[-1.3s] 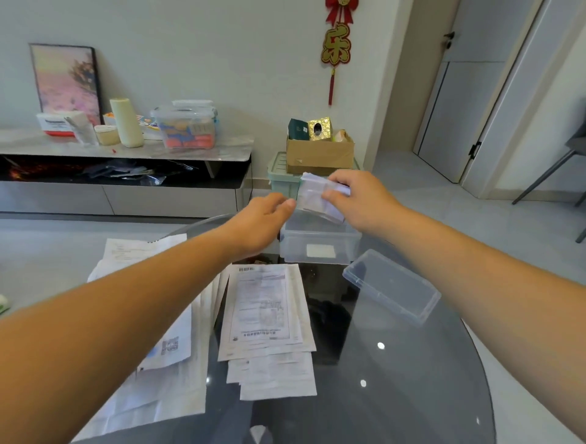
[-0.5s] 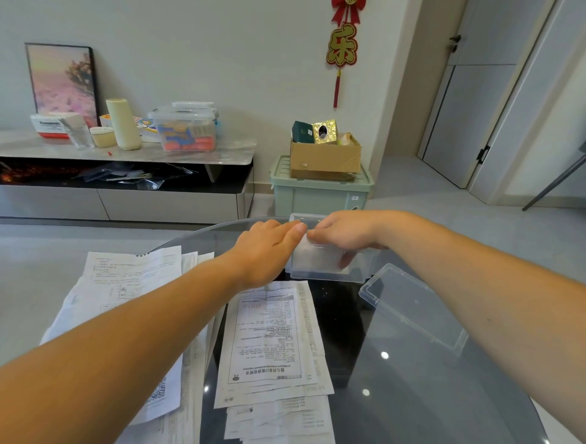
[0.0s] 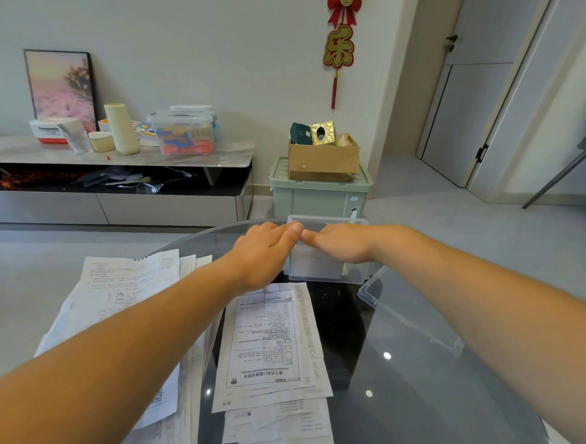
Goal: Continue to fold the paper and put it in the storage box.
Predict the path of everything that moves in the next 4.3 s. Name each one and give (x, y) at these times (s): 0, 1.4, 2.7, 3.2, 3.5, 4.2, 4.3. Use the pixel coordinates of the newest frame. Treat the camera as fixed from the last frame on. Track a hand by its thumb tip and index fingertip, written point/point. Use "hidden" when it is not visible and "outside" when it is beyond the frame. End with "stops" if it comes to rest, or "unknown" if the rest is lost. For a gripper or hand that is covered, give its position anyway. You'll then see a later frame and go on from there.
small white leaflet with printed border: (265, 340) (265, 340) (265, 340) (277, 350) (270, 391) outside outside
left hand: (297, 223)/(304, 231) (302, 224)/(307, 231) outside/(282, 396) outside/(288, 408) outside/(284, 413) outside outside
right hand: (294, 227)/(306, 241) (298, 214)/(295, 222) outside/(287, 406) (290, 420)/(289, 367) (302, 408)/(294, 408) outside outside

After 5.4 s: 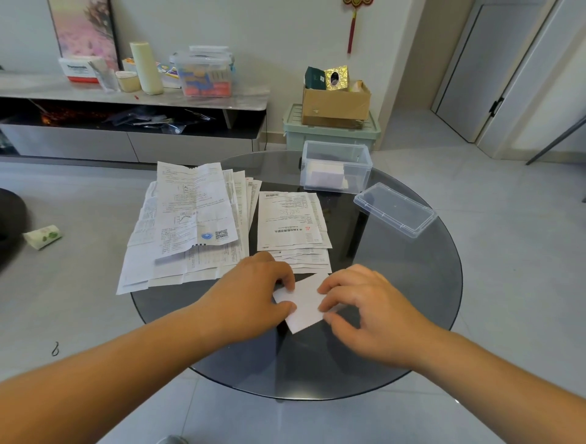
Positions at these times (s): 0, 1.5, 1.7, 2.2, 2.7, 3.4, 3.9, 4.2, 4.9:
small white leaflet with printed border: (305, 301) (332, 293) (332, 295) (334, 297) (369, 260) (367, 237) stops
white leaflet with barcode and red logo: (288, 220) (288, 220) (288, 220) (288, 220) (288, 220) (288, 220) (292, 225) (297, 236) (297, 291)
left hand: (297, 302)/(297, 285) (323, 292)/(320, 271) (323, 294)/(324, 284) (326, 299)/(331, 283) (336, 252)/(334, 227) (296, 245)/(290, 220) (298, 249)/(295, 235) (293, 247)/(293, 240) (302, 324)/(296, 315)
right hand: (323, 313)/(316, 312) (322, 300)/(328, 275) (323, 305)/(328, 280) (342, 296)/(338, 272) (378, 281)/(366, 269) (369, 251)/(364, 233) (323, 261)/(315, 241) (313, 259)/(311, 238) (323, 331)/(319, 322)

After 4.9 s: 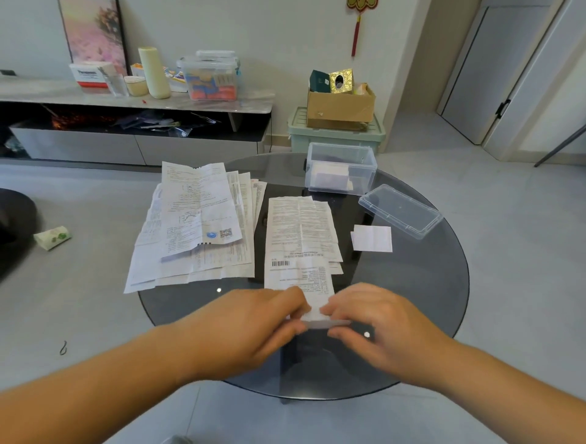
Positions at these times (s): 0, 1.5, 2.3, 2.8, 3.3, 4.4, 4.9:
white leaflet with barcode and red logo: (302, 290) (303, 301) (311, 310) (309, 315) (317, 312) (315, 314) (314, 316)
left hand: (307, 323)/(301, 314) (300, 321)/(300, 282) (329, 340)/(311, 284) (317, 288)/(311, 275) (311, 349)/(314, 289) (309, 346)/(314, 318) (311, 358)/(313, 317)
right hand: (328, 330)/(324, 321) (319, 311)/(312, 286) (318, 302)/(328, 267) (324, 296)/(324, 284) (319, 318)/(322, 296) (324, 353)/(319, 322) (320, 331)/(327, 327)

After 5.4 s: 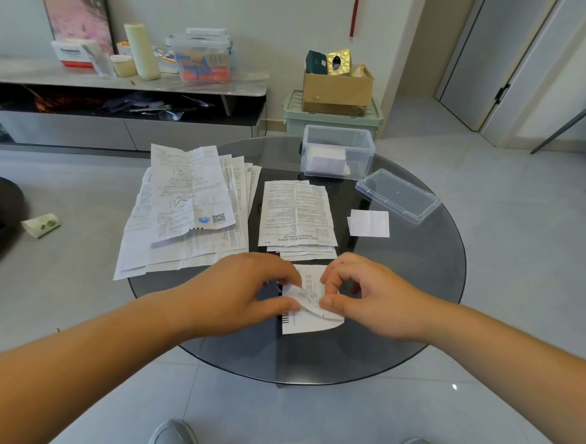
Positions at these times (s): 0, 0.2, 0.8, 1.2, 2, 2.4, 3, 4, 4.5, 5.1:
white leaflet with barcode and red logo: (311, 298) (310, 293) (312, 278) (312, 280) (323, 298) (333, 305) (365, 230) (374, 227) stops
wide white leaflet with dense text: (297, 214) (297, 214) (297, 214) (297, 214) (297, 214) (297, 214) (297, 214) (297, 214) (298, 214) (300, 229)
left hand: (301, 304)/(305, 285) (300, 293)/(300, 290) (319, 297)/(303, 263) (311, 288)/(312, 257) (322, 311)/(315, 275) (338, 317)/(335, 287) (347, 235)/(336, 209) (356, 231)/(350, 213) (296, 251)/(298, 213) (293, 244)/(293, 244)
right hand: (318, 300)/(325, 300) (318, 319)/(326, 291) (316, 282)/(326, 260) (313, 287)/(325, 256) (316, 304)/(334, 277) (326, 307)/(337, 291) (370, 216)/(365, 215) (378, 201)/(382, 206) (300, 252)/(300, 223) (320, 245)/(315, 243)

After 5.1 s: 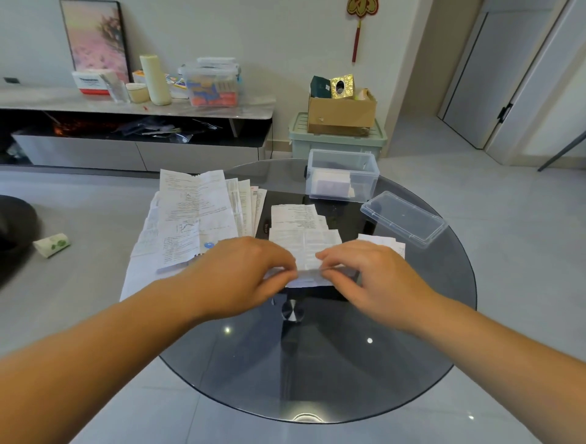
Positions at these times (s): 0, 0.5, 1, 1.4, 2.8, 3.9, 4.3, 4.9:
wide white leaflet with dense text: (305, 255) (311, 306) (315, 291) (317, 297) (319, 369) (322, 327) (327, 329) (347, 337)
left hand: (298, 271)/(298, 270) (287, 337)/(286, 328) (303, 291)/(284, 256) (308, 313)/(312, 289) (308, 442)/(323, 353) (314, 334)/(314, 291) (317, 340)/(316, 294) (341, 344)/(343, 280)
right hand: (324, 271)/(320, 269) (332, 363)/(328, 332) (327, 297)/(349, 240) (322, 305)/(324, 284) outside/(317, 362) (325, 340)/(332, 290) (334, 333)/(335, 292) (337, 328)/(346, 316)

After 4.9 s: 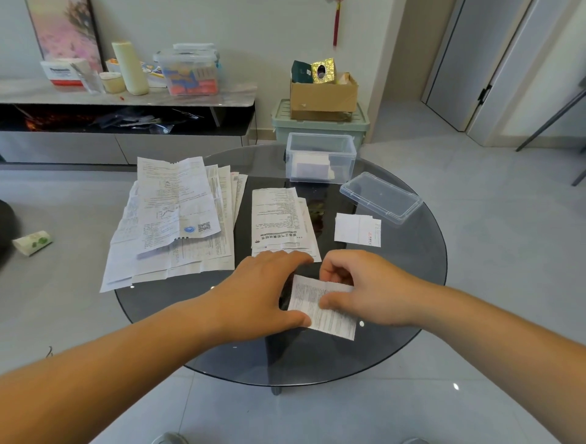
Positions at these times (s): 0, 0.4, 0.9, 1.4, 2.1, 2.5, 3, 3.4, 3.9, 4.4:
wide white leaflet with dense text: (323, 308) (358, 235) (356, 231) stops
narrow white leaflet with bold heading: (277, 219) (277, 219) (277, 219) (277, 219) (277, 229) (276, 249) (284, 238) (288, 288) (301, 273) (304, 281)
left hand: (318, 314)/(319, 255) (350, 248)/(341, 203) (339, 243)/(329, 200) (285, 244)/(276, 201) (273, 250)/(273, 253) (274, 283)/(271, 275) (284, 283)/(275, 263) (285, 319)/(281, 316) (289, 267)/(272, 226) (293, 297)/(295, 265)
right hand: (314, 299)/(322, 288) (358, 223)/(361, 218) (358, 216)/(361, 205) (309, 242)/(310, 234) (291, 255)/(290, 247) (291, 292)/(290, 269) (304, 267)/(296, 265) (301, 346)/(302, 309) (301, 279)/(322, 226) (303, 288)/(308, 262)

